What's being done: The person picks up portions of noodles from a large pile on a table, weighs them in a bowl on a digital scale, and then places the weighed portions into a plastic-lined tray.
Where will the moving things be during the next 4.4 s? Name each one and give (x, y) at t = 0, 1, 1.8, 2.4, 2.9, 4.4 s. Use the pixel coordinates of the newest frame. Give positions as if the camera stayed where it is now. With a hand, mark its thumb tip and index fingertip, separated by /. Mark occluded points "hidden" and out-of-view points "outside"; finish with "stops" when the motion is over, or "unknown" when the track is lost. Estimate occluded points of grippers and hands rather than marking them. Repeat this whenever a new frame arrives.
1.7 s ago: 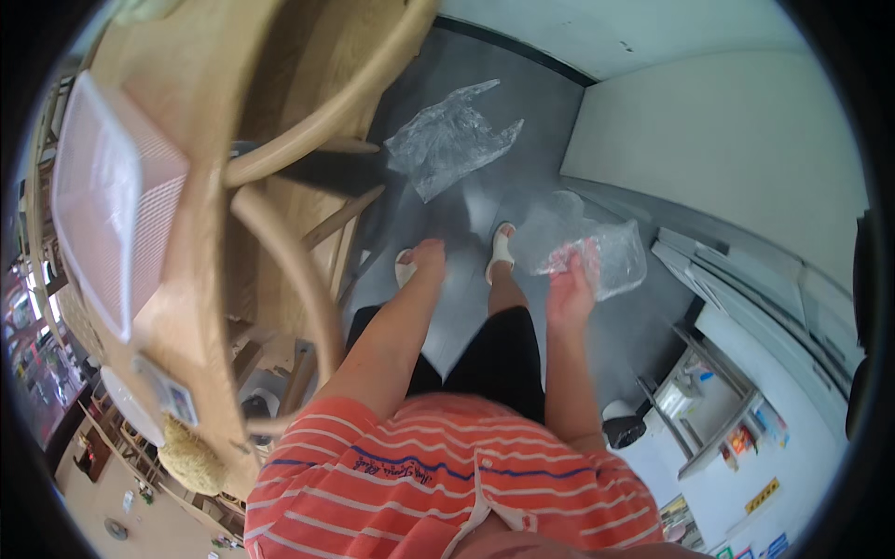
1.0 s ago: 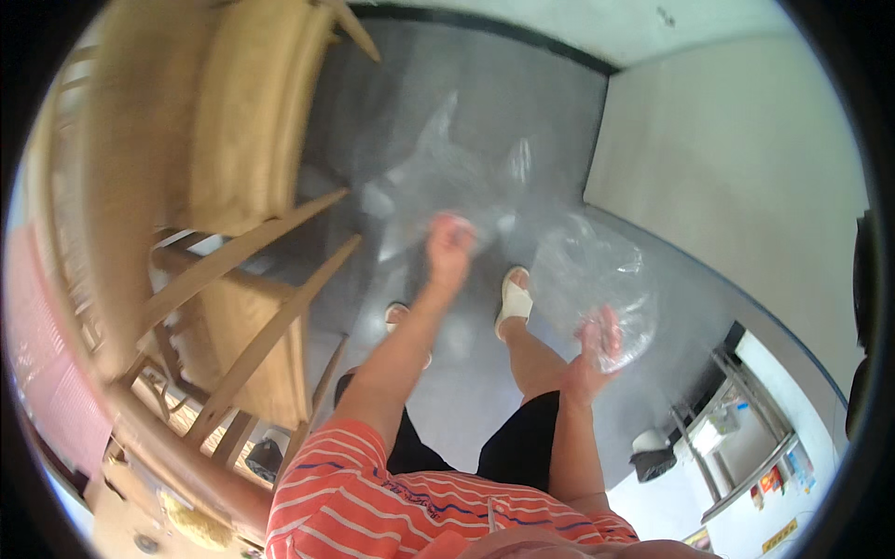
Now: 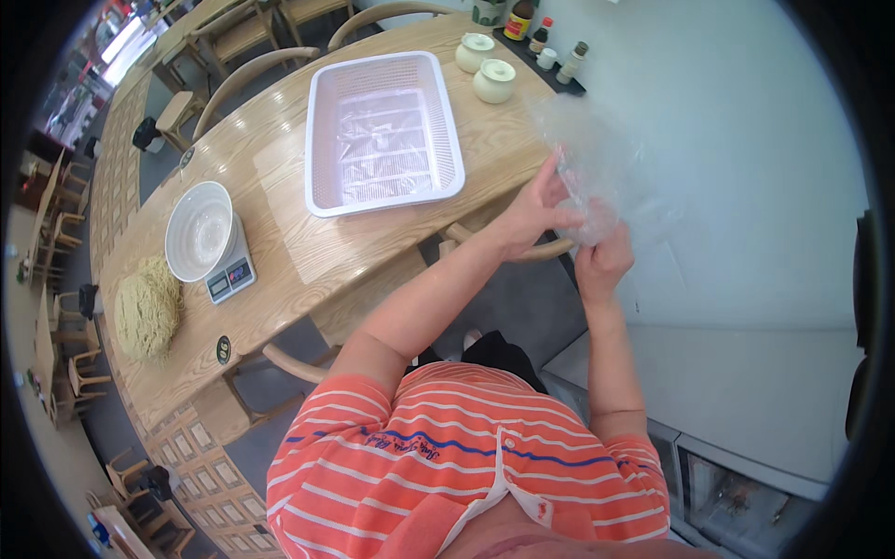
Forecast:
clear plastic bag: (604, 182) (506, 147) (463, 126) hidden hidden hidden
clear plastic bag: (590, 161) (498, 141) (460, 132) hidden hidden hidden
white plastic basket tray: (382, 134) (368, 125) (340, 169) (337, 163) (305, 173) (305, 173)
left hand: (579, 219)/(563, 152) (390, 191)/(391, 185) (403, 225)/(399, 214) (254, 380)/(243, 369) (215, 404)/(206, 396) (187, 329)/(182, 316)
right hand: (591, 228)/(595, 203) (419, 187)/(411, 181) (444, 190)/(444, 193) (412, 205)/(409, 214) (296, 302)/(295, 303) (290, 275)/(287, 274)

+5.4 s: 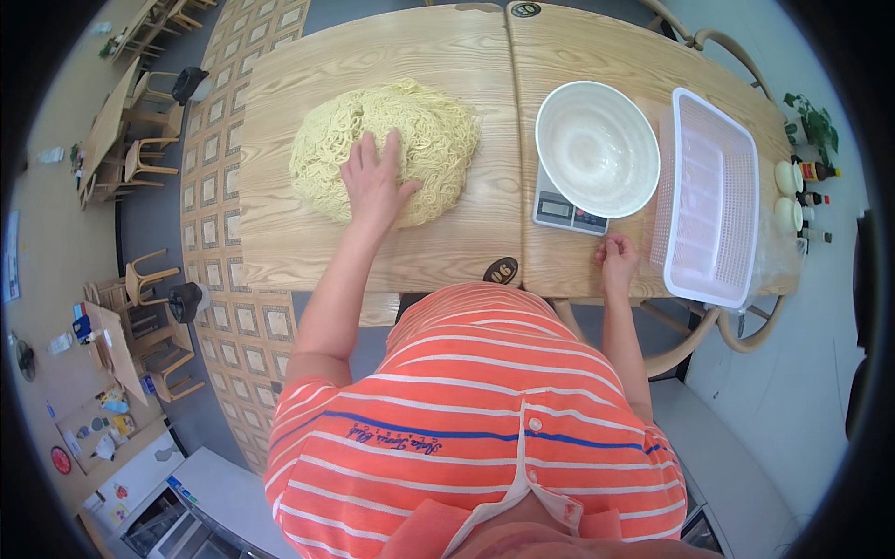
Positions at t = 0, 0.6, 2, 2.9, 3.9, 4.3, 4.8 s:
large pile of yellow noodles: (385, 154) (369, 158) (385, 156) (351, 166) (293, 164) (381, 171) (362, 173)
left hand: (411, 178)/(395, 138) (304, 96)/(294, 79) (348, 139)/(345, 107) (402, 132)/(401, 101) (233, 68)/(232, 44) (338, 138)/(333, 116) (276, 125)/(272, 109)
right hand: (609, 239)/(605, 235) (567, 237)/(563, 234) (396, 142)/(388, 112) (317, 68)/(307, 50) (373, 133)/(365, 77) (428, 125)/(431, 106) (420, 169)/(408, 142)

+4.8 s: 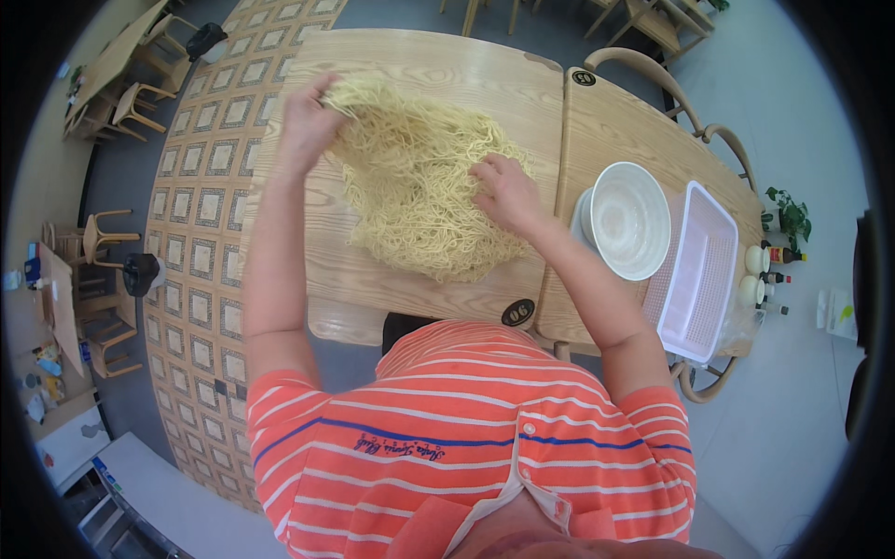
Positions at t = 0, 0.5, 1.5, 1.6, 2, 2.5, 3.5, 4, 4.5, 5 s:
large pile of yellow noodles: (434, 189) (437, 188) (417, 196) (418, 201) (443, 209) stops
portion of yellow noodles: hidden hidden (418, 51) (424, 38) (461, 134) (476, 93) (458, 18) outside outside outside
left hand: (362, 107)/(360, 88) (375, 126)/(378, 108) (336, 89)/(349, 59) (337, 61)/(356, 24) (358, 169)/(368, 148) (387, 178)/(390, 150) outside outside outside outside
right hand: (477, 200)/(473, 172) (490, 173)/(491, 146) outside outside (534, 98)/(524, 84) (535, 36)/(522, 30) unknown

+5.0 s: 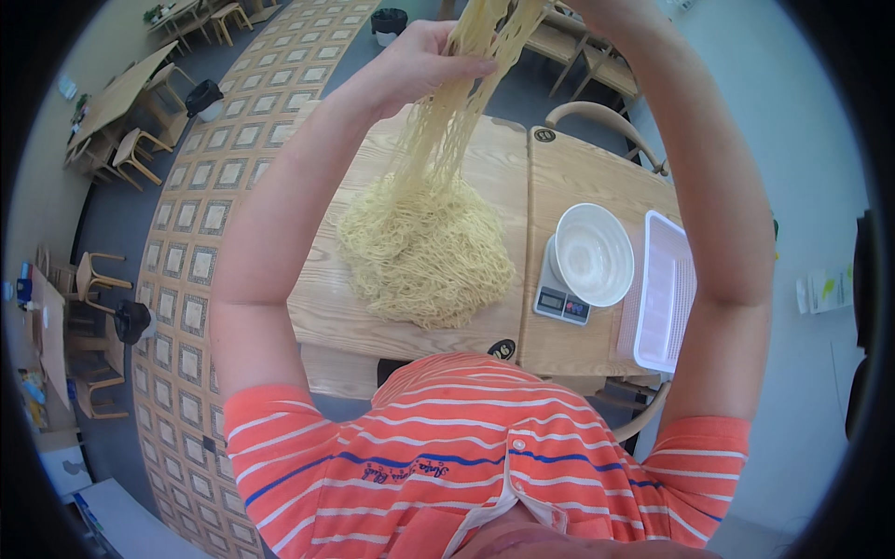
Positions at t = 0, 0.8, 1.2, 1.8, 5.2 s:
portion of yellow noodles: (459, 77) (468, 81) (467, 80) (458, 90) (622, 197)
left hand: (501, 66)/(498, 45) (484, 25)/(490, 18) (467, 15)/(469, 18) (462, 0)/(462, 9) (496, 122)/(494, 135)
right hand: outside outside (491, 16)/(511, 19) (483, 11)/(480, 26) unknown

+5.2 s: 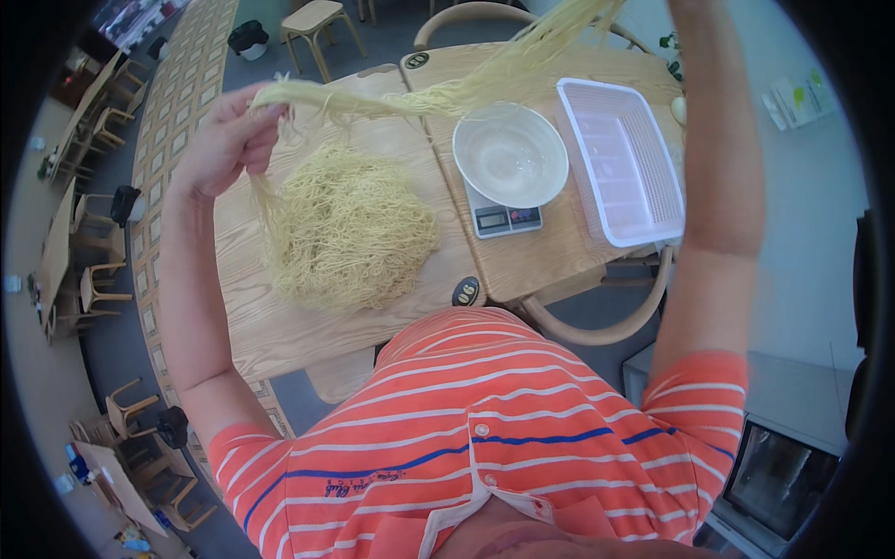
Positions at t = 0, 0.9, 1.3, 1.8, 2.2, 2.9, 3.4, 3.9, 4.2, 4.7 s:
portion of yellow noodles: (468, 87) (510, 155) (499, 169) (494, 161) (518, 154) (537, 159) (506, 164) stops
left hand: (281, 107)/(289, 119) (498, 138)/(493, 126) (500, 141)/(488, 155) (450, 204)/(445, 184) (450, 121)/(426, 126) (439, 105)/(428, 125) (252, 182)/(256, 199) (416, 291)/(424, 278) (395, 291)/(396, 282) (425, 290)/(429, 283)

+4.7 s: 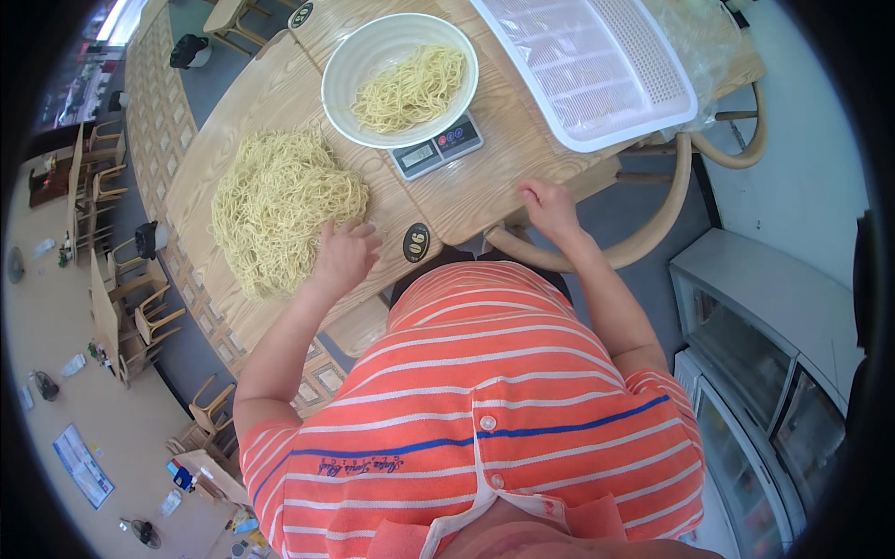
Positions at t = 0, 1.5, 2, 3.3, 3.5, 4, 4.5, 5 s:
left hand: (368, 253)/(373, 244) (647, 269)/(667, 263) (660, 321)/(669, 315) unknown
right hand: (525, 192)/(521, 188) (564, 397)/(565, 392) (478, 441)/(477, 437) (486, 442)/(484, 437) stops

